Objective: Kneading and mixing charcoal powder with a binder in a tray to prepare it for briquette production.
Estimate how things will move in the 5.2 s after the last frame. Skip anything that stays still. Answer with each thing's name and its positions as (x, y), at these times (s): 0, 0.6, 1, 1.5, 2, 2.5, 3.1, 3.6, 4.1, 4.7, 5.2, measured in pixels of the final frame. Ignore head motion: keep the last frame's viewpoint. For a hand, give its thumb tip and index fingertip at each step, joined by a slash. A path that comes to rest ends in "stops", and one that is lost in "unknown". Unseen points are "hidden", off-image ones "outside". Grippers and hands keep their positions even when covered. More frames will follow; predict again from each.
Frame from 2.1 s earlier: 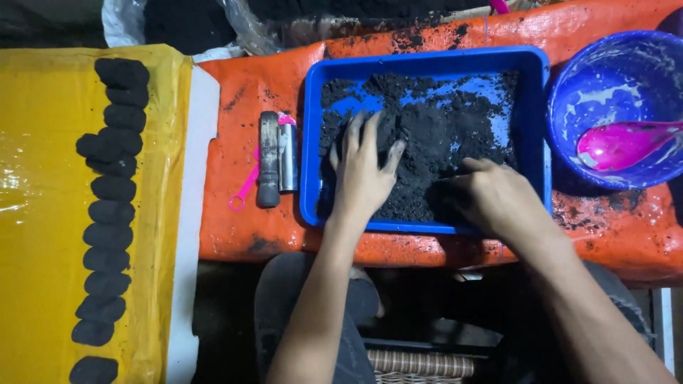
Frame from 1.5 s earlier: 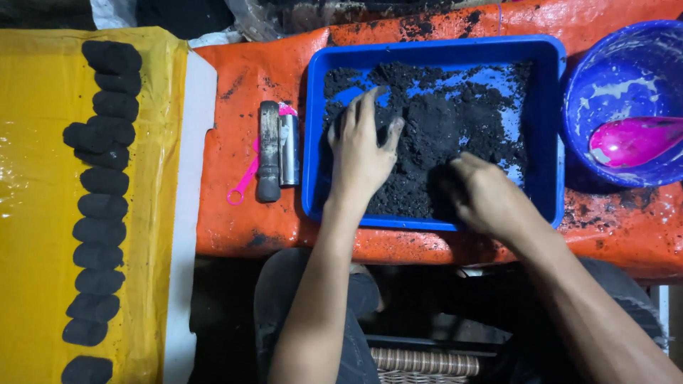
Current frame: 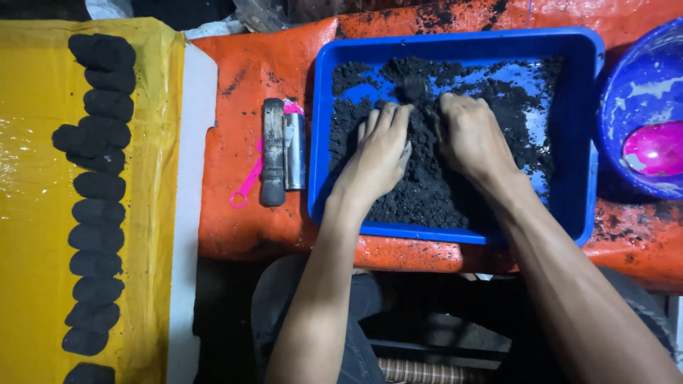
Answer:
black charcoal mixture: (429, 151) (427, 150) (438, 151) (436, 146) (437, 147) (436, 146) (432, 146) (431, 148) (430, 145) (442, 150) (457, 152)
left hand: (409, 149)/(410, 111) (408, 142)/(401, 109) (421, 141)/(417, 141) (422, 132)/(413, 111) (418, 101)/(399, 150) (406, 132)/(409, 116) (399, 119)/(392, 99) (390, 113)/(385, 98) (403, 119)/(399, 87) (423, 102)/(428, 77) (432, 122)/(422, 117)
right hand: (437, 122)/(444, 124) (442, 122)/(452, 117) (456, 136)/(457, 129) (459, 131)/(459, 116) (458, 126)/(458, 112) (467, 122)/(464, 106) (458, 120)/(459, 85) (468, 93)/(466, 93) (439, 133)/(439, 126) (468, 91)/(480, 79) (503, 91)/(510, 78)

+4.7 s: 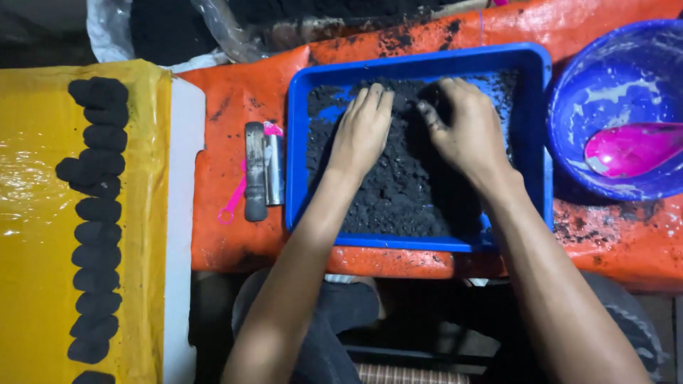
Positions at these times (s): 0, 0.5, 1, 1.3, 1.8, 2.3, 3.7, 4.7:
black charcoal mixture: (406, 162) (418, 164) (407, 167) (398, 171) (396, 171) (385, 183) (388, 176) (388, 169)
left hand: (389, 118)/(390, 96) (392, 137)/(383, 133) (390, 124)/(367, 86) (384, 127)/(387, 105) (387, 127)/(385, 140) (359, 147)/(371, 132) (368, 146)/(362, 136) (362, 150)/(361, 129)
right hand: (419, 108)/(429, 97) (453, 106)/(459, 94) (404, 142)/(433, 88) (393, 127)/(396, 107) (393, 118)/(411, 136) (394, 173)/(395, 141) (393, 120)/(392, 106) (367, 112)/(362, 108)

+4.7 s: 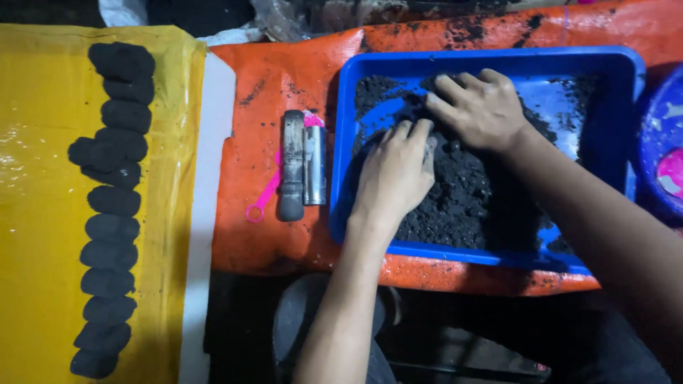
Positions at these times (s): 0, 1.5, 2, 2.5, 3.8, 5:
black charcoal mixture: (457, 173) (455, 161) (455, 164) (446, 165) (460, 158) (458, 157)
left hand: (433, 149)/(430, 125) (407, 121)/(407, 115) (407, 123)/(399, 117) (391, 118)/(382, 113) (460, 192)/(391, 151) (459, 113)/(453, 117)
right hand: (437, 106)/(428, 101) (436, 150)/(444, 142) (505, 172)/(521, 150) (433, 158)/(441, 128) (480, 249)/(542, 138) (470, 137)/(470, 133)

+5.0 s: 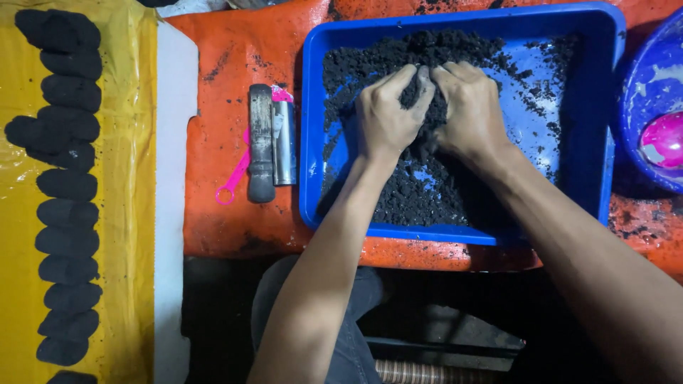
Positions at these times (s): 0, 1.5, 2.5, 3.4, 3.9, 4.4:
black charcoal mixture: (427, 128) (448, 129) (448, 128) (470, 131) (476, 131) (453, 135)
left hand: (425, 79)/(420, 84) (477, 173)/(515, 141) (530, 158)/(533, 97) (454, 184)/(418, 232) (463, 171)/(460, 147) (361, 176)/(359, 106)
right hand: (440, 106)/(440, 102) (551, 102)/(541, 83) (561, 75)/(556, 55) (537, 87)/(536, 66) (532, 114)/(536, 73) (537, 233)/(504, 168)

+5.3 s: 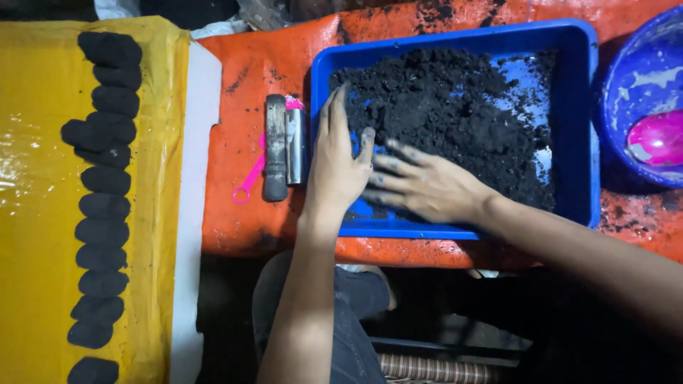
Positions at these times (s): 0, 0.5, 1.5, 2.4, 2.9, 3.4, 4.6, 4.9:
black charcoal mixture: (443, 128) (443, 122) (436, 123) (429, 126) (447, 117) (457, 119) (447, 124) (443, 130)
left hand: (368, 133)/(347, 86) (339, 106)/(330, 62) (354, 110)/(353, 76) (364, 113)/(361, 84) (408, 116)/(394, 84) (424, 95)/(408, 60) (423, 85)/(414, 58) (437, 91)/(432, 84)
right hand: (404, 200)/(376, 196) (409, 198)/(375, 168) (512, 232)/(437, 222) (456, 153)/(431, 135) (409, 151)/(396, 101) (393, 110)/(397, 118) (452, 82)/(456, 50) (441, 92)/(448, 80)

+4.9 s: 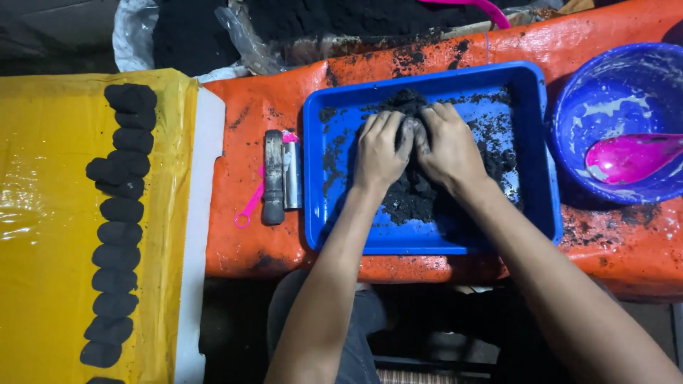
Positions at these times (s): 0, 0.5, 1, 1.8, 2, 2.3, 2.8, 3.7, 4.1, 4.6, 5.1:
black charcoal mixture: (418, 160) (419, 162) (417, 165) (419, 169) (423, 177) (424, 182) (416, 178) (426, 174) (431, 171) (429, 164) (422, 170)
left hand: (410, 126)/(405, 120) (407, 129)/(401, 144) (408, 130)/(403, 139) (412, 127)/(409, 119) (407, 142)/(405, 123) (404, 154)/(391, 122) (390, 140)/(394, 116) (432, 174)/(426, 134) (434, 165)/(440, 142) (435, 119)/(428, 138) (415, 155)/(408, 136)
right hand: (414, 128)/(420, 117) (417, 120)/(429, 141) (419, 121)/(428, 140) (422, 120)/(427, 111) (418, 201)/(419, 133) (397, 205)/(394, 145) (386, 178)/(401, 159) (463, 159)/(455, 135) (467, 128)/(474, 116) (445, 101)/(441, 93) (422, 155)/(425, 122)

